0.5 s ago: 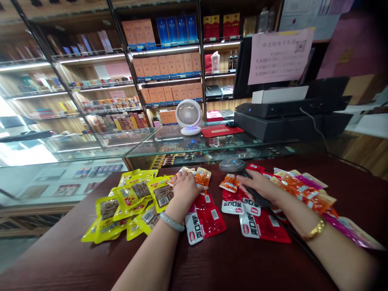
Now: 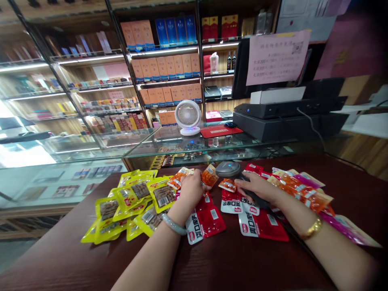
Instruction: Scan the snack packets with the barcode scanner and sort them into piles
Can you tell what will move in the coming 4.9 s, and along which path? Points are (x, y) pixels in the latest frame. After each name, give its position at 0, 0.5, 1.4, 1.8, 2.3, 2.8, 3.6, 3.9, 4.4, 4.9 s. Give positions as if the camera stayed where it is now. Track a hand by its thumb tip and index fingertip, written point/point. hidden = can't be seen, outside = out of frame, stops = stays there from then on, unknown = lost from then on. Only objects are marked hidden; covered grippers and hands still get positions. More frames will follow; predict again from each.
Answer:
dark barcode scanner: (232, 171) (232, 171) (231, 172) (231, 173) (232, 174) (231, 174) (229, 180) (230, 178) stops
orange snack packet: (209, 175) (218, 185) (219, 190) (219, 190) hidden hidden hidden hidden hidden hidden
orange snack packet: (178, 179) (178, 179) (205, 177) (208, 175) (221, 194) stops
red and white snack packet: hidden hidden hidden (185, 175) (194, 179) (198, 174) (206, 171) (215, 187) hidden hidden
red and white snack packet: (204, 201) (204, 201) (204, 201) (204, 201) (204, 201) (204, 201) (204, 201) (204, 201) (203, 191) (203, 187)
left hand: (209, 188)/(200, 177) (215, 189)/(211, 174) (198, 182)/(195, 167) (206, 182)/(203, 168) (191, 180)/(181, 177) (193, 174)/(190, 171) (208, 173)/(208, 169) (207, 193)/(202, 186) (202, 189)/(197, 184) (202, 183)/(200, 180)
right hand: (234, 181)/(241, 189) (234, 181)/(240, 186) (233, 182)/(238, 186) (233, 184)/(238, 188) (233, 184)/(235, 186) (233, 185)/(236, 187) (233, 191)/(231, 190) stops

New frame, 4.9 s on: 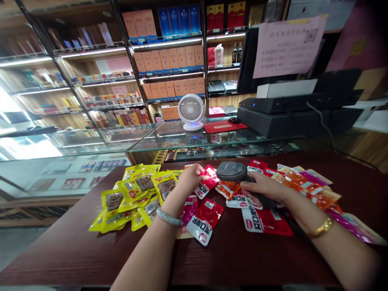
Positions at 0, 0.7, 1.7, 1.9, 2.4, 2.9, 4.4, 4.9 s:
red and white snack packet: (206, 181) (225, 187) (234, 183) (234, 183) (234, 183) hidden hidden hidden
red and white snack packet: (205, 221) (205, 221) (220, 225) (214, 182) (217, 179) (236, 189) (231, 202) (231, 202)
orange snack packet: hidden hidden hidden hidden hidden (191, 167) (202, 172) (201, 174)
left hand: (205, 177)/(203, 174) (229, 199)/(221, 179) (218, 220)/(202, 208) (214, 188)/(203, 181) (211, 177)/(206, 173) (219, 182)/(220, 172) (211, 182)/(208, 172) (197, 182)/(189, 168)
right hand: (238, 185)/(236, 183) (240, 183)/(240, 182) (244, 180)/(247, 183) (244, 180)/(246, 183) (242, 180)/(243, 182) (241, 181)/(244, 184) stops

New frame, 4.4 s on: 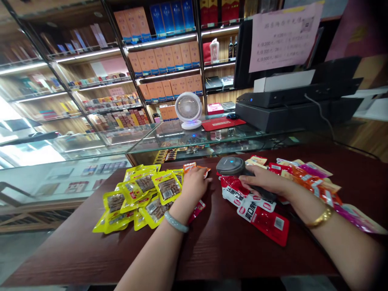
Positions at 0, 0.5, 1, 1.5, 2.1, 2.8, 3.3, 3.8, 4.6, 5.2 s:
dark barcode scanner: (234, 167) (234, 167) (234, 167) (232, 174) (234, 169) (231, 172) (233, 172) (235, 169) (233, 173) (231, 177)
orange snack packet: (201, 170) (201, 172) (202, 170) (209, 165) (209, 170) (205, 170) (210, 166) (222, 182) (222, 182) hidden
magenta snack packet: (196, 210) (196, 210) (196, 210) (196, 210) (196, 210) (196, 210) (196, 210) (196, 210) (192, 211) (194, 178)
left hand: (210, 180)/(207, 170) (197, 180)/(188, 166) (195, 176)/(189, 175) (199, 167)/(201, 170) (206, 177)/(205, 169) (200, 169)/(200, 170) (206, 167)/(206, 168) (209, 184)/(209, 178) (199, 210)/(198, 195) (198, 167)/(191, 166)
right hand: (237, 178)/(243, 181) (237, 179)/(241, 181) (237, 178)/(240, 180) (236, 185)/(239, 187) (238, 180)/(241, 182) (236, 184)/(238, 185) (237, 184)/(238, 183) (240, 180)/(244, 182) (238, 186)/(240, 185) (237, 190)/(238, 189)

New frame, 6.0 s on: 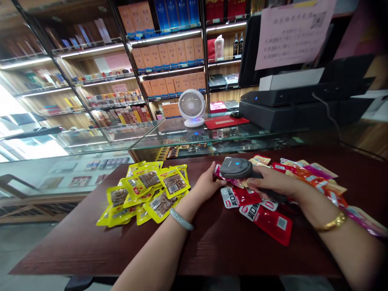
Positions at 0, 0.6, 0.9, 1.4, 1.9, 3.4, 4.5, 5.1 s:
dark barcode scanner: (239, 169) (239, 169) (240, 169) (237, 159) (216, 182) (204, 201) (209, 187) (213, 191)
magenta snack packet: (222, 173) (241, 187) (242, 189) (231, 186) (250, 191) stops
yellow snack packet: (173, 183) (173, 183) (173, 183) (173, 183) (173, 183) (177, 180) (193, 165) (203, 169)
left hand: (228, 182)/(219, 163) (241, 212)/(233, 176) (245, 210)/(234, 177) (239, 200)/(227, 173) (211, 178)/(208, 159) (176, 183)/(167, 178) (184, 170)/(186, 161) (196, 173)/(196, 165)
right hand: (245, 182)/(244, 182) (244, 182)/(239, 180) (245, 180)/(245, 183) (240, 168)/(248, 180) (222, 194)/(216, 195) (208, 220)/(203, 216) (205, 200)/(209, 203) (208, 201)/(213, 204)

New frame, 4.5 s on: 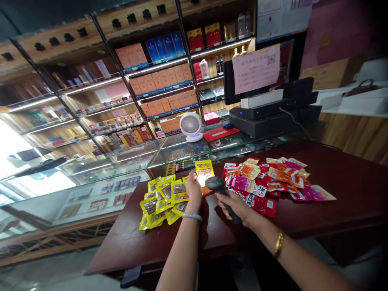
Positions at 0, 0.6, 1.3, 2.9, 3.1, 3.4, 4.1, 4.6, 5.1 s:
dark barcode scanner: (218, 187) (221, 189) (219, 190) (226, 193) (227, 192) (223, 195) (230, 193) stops
yellow snack packet: hidden (182, 189) (168, 192) (218, 188) (218, 188) (218, 188) hidden hidden hidden
yellow snack packet: hidden hidden (193, 203) (197, 202) (198, 203) (202, 196) (218, 183) (221, 187) (221, 187)
yellow snack packet: hidden hidden (192, 183) (192, 183) (192, 183) (192, 183) (192, 183) (193, 184) (197, 193)
left hand: (196, 179)/(196, 171) (206, 180)/(204, 174) (182, 196)/(178, 198) (197, 204)/(187, 203) (195, 205)/(189, 202) (194, 198)/(192, 199) (212, 186)/(210, 186) (205, 195)/(199, 184) (195, 201)/(188, 199)
right hand: (217, 195)/(220, 198) (219, 196)/(223, 198) (218, 199)/(220, 201) (226, 201)/(228, 208) (228, 200)/(226, 204) (228, 205)/(225, 209) (235, 201)/(231, 206) stops

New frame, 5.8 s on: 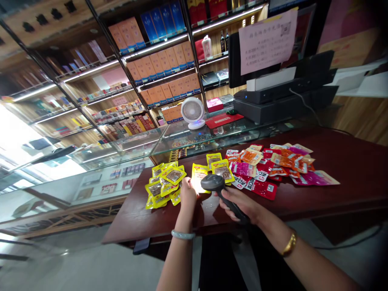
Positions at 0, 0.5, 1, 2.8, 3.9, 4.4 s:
dark barcode scanner: (215, 184) (218, 182) (202, 184) (209, 185) (204, 188) (207, 179)
yellow snack packet: hidden (167, 186) (155, 185) hidden (205, 174) hidden
yellow snack packet: hidden hidden hidden (163, 185) (168, 183) (188, 186)
right hand: (222, 190)/(219, 197) (225, 188)/(221, 194) (206, 189)/(205, 195) (212, 192)/(212, 197) (207, 193)/(206, 199) (210, 185)/(208, 190)

